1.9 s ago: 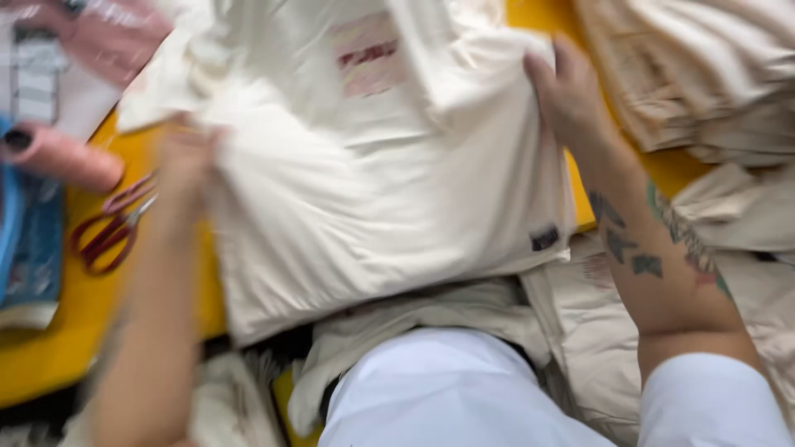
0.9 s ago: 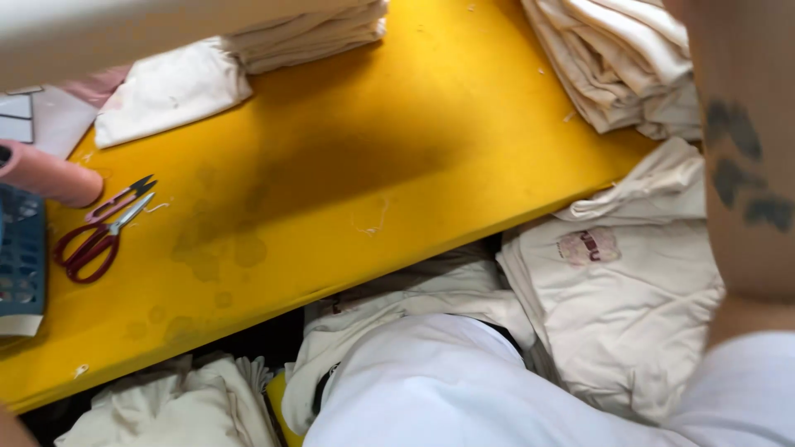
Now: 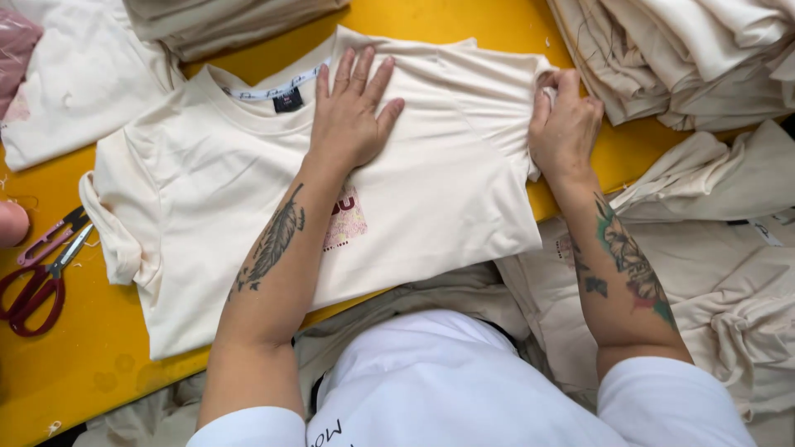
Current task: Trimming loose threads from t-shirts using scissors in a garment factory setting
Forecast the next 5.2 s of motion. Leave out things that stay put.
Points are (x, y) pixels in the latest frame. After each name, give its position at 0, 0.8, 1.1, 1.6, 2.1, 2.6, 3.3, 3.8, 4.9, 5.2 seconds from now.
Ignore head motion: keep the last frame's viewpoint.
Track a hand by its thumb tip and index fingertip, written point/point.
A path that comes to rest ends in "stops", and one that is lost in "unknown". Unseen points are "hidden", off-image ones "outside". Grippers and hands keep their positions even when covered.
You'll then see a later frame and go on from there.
cream t-shirt with pink logo: (342, 192) (311, 207) (309, 203) (305, 202) (306, 204) (303, 199) (297, 198) (325, 178) (318, 197) (333, 187)
left hand: (403, 100)/(391, 59) (280, 205)/(280, 199) (274, 209)/(265, 192) (272, 227)/(276, 192) (272, 225)/(273, 197) (270, 215)/(272, 211) (249, 242)/(238, 241) (133, 233)/(123, 234) (221, 183)/(230, 170) (268, 143)/(281, 113)
right hand: (543, 99)/(550, 89) (358, 134)/(336, 107) (378, 145)/(382, 112) (411, 151)/(418, 128) (516, 258)/(513, 259) (330, 162)/(307, 132) (336, 248)/(346, 241) (221, 235)/(183, 191) (326, 181)/(313, 143) (404, 197)/(389, 194)

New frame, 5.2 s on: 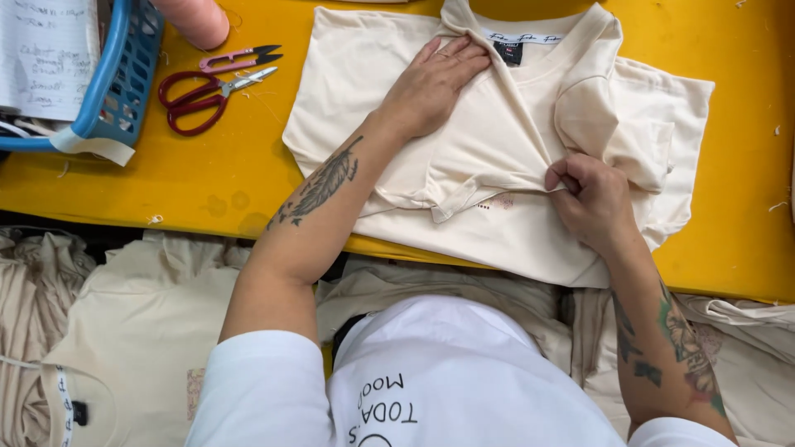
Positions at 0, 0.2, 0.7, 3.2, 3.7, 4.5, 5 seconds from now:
cream t-shirt with pink logo: (497, 147) (498, 148) (491, 147) hidden hidden outside outside
left hand: (464, 76)/(491, 56) (456, 73)/(475, 60) (409, 129)/(416, 130) unknown
right hand: (561, 191)/(548, 181) (541, 181)/(547, 156) (446, 296)/(450, 297) unknown

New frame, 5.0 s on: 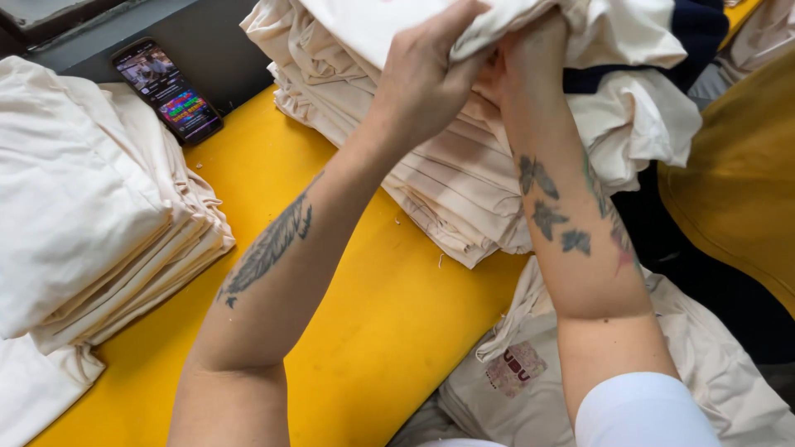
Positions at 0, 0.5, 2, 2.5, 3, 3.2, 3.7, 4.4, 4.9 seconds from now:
cream t-shirt with pink logo: (540, 391) (540, 391) outside outside (189, 424) (188, 441) outside (193, 415) (194, 358)
left hand: (482, 44)/(498, 20) (502, 388)/(508, 371) (549, 403)/(560, 380) outside unknown
right hand: outside (625, 282)/(635, 263) (748, 405)/(747, 416) unknown

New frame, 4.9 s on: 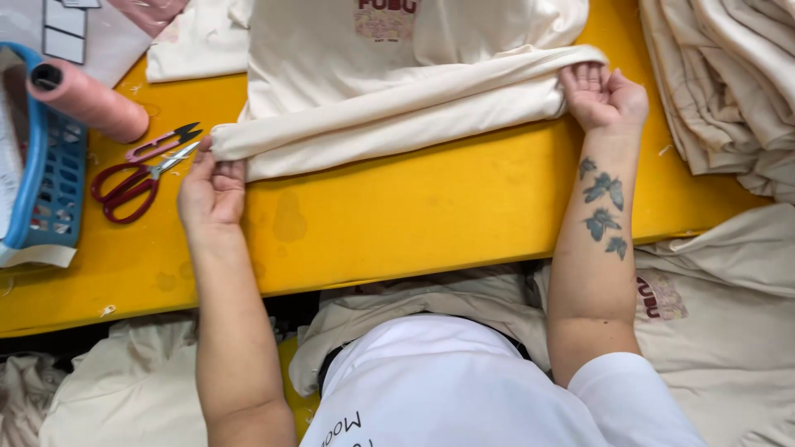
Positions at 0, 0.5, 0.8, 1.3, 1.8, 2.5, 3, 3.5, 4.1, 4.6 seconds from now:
cream t-shirt with pink logo: (404, 81) (410, 63) (418, 58) (388, 75) (404, 86) (380, 96) (372, 99) stops
red-handled scissors: (142, 181) (142, 181) (142, 181) (109, 181) (212, 180) (301, 162) (356, 154) (347, 157) (358, 155) (368, 150)
left hand: (216, 153)/(206, 143) (199, 167)/(184, 148) (232, 130)/(232, 103) (148, 177)/(145, 168) (251, 212)/(235, 188) (285, 209)/(276, 165) (329, 199)/(339, 160) (327, 200)/(337, 167) (327, 191)/(338, 168) (336, 185)/(344, 161)
right hand: (616, 69)/(613, 55) (539, 70)/(522, 62) (484, 80)/(472, 75) (470, 94)/(461, 88) (461, 115)/(463, 97) (417, 149)/(427, 132) (413, 153)/(422, 137) (404, 151)/(411, 139) (404, 155)/(411, 144) (409, 150)/(419, 138)

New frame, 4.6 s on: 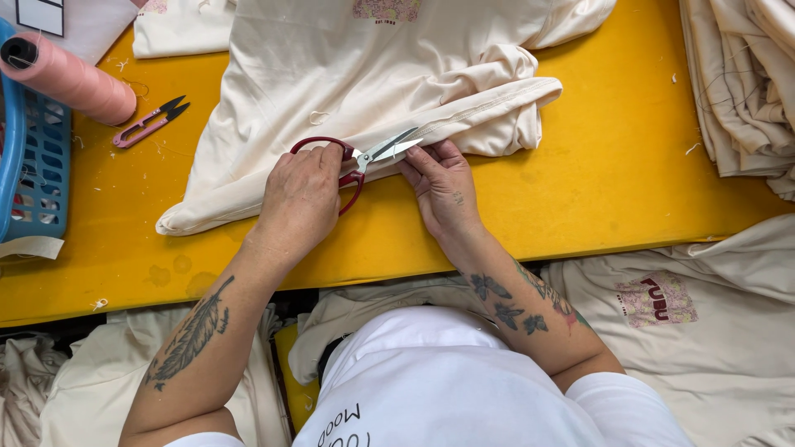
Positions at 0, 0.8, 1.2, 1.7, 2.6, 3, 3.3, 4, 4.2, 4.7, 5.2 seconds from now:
red-handled scissors: (353, 165) (369, 153) (367, 154) (382, 146) (395, 142) (408, 134) (406, 136) (421, 129) (409, 100) (399, 165) (340, 186)
left hand: (327, 183)/(336, 157) (341, 174)/(352, 151) (337, 177)/(347, 155) (352, 168)/(363, 145) (364, 165)/(376, 142) (378, 161)/(389, 134) (374, 163)/(385, 137) (389, 159)/(398, 138) (396, 141)/(399, 113) (393, 184)/(392, 160) (324, 212)/(329, 170)
right hand: (405, 147)/(416, 134) (420, 137)/(428, 125) (440, 124)/(444, 114) (438, 129)/(445, 117) (474, 108)/(478, 96) (468, 112)/(477, 97) (487, 101)/(494, 86) (477, 108)/(488, 90) (480, 106)/(492, 87) (515, 130)/(506, 116) (475, 143)/(473, 127)

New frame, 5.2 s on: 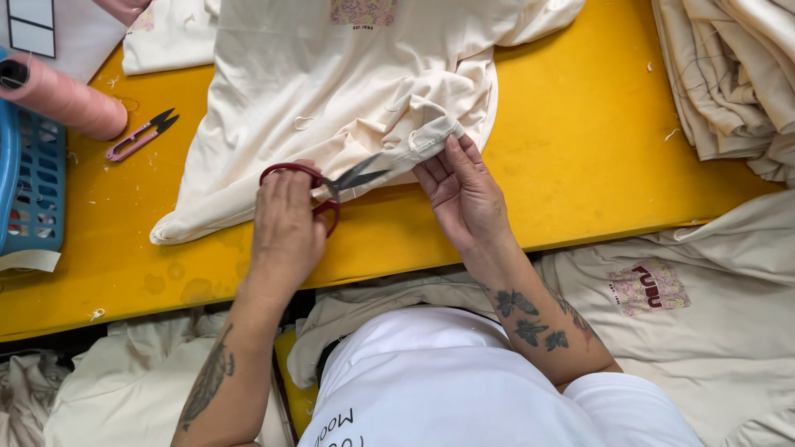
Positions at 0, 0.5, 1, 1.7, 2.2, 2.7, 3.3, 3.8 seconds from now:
red-handled scissors: (325, 190) (348, 177) (347, 177) (352, 176) (355, 176) (358, 175) (362, 183) (362, 181)
left hand: (312, 217)/(313, 175) (326, 192)/(334, 156) (331, 196)/(336, 153) (335, 193)/(342, 152) (339, 193)/(347, 148) (339, 192)/(351, 149) (344, 209)/(356, 161) (345, 208)/(349, 175)

